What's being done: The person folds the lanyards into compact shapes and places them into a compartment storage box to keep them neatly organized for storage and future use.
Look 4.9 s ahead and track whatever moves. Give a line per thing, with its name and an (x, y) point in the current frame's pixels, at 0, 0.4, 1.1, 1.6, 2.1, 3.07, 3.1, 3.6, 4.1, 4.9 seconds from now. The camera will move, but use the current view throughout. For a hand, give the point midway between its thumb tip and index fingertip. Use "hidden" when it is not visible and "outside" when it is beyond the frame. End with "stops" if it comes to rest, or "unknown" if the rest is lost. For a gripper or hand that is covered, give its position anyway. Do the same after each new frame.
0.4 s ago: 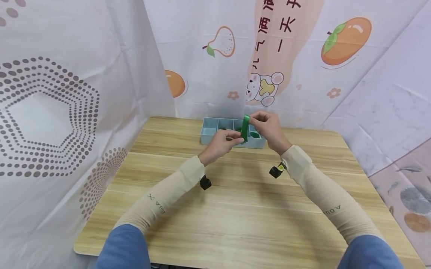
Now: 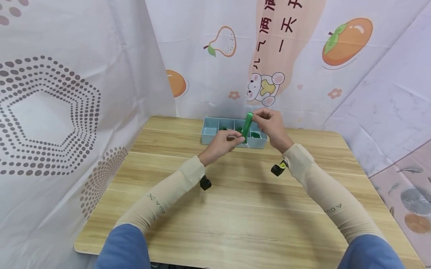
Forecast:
green lanyard with white clip: (247, 128) (248, 131) (242, 132) (243, 134) (243, 137) (241, 139) (241, 139) (243, 139) (244, 137) (240, 138)
right hand: (249, 115) (251, 115) (246, 125) (242, 131) (245, 132) (243, 139) (243, 139) (244, 134) (244, 131) (239, 137)

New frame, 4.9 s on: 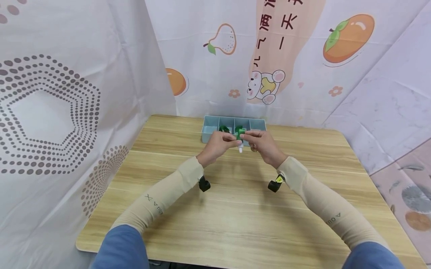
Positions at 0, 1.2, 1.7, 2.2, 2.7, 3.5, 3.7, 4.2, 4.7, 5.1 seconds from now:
green lanyard with white clip: (240, 137) (243, 139) (242, 140) (241, 141) (240, 140) (228, 128) (224, 126) (216, 122) (211, 120) (209, 121)
left hand: (240, 142) (219, 131) (200, 131) stops
right hand: (240, 136) (241, 139) (241, 141) (240, 143) (238, 141) (226, 130) (222, 127) (213, 123) (209, 121) (207, 122)

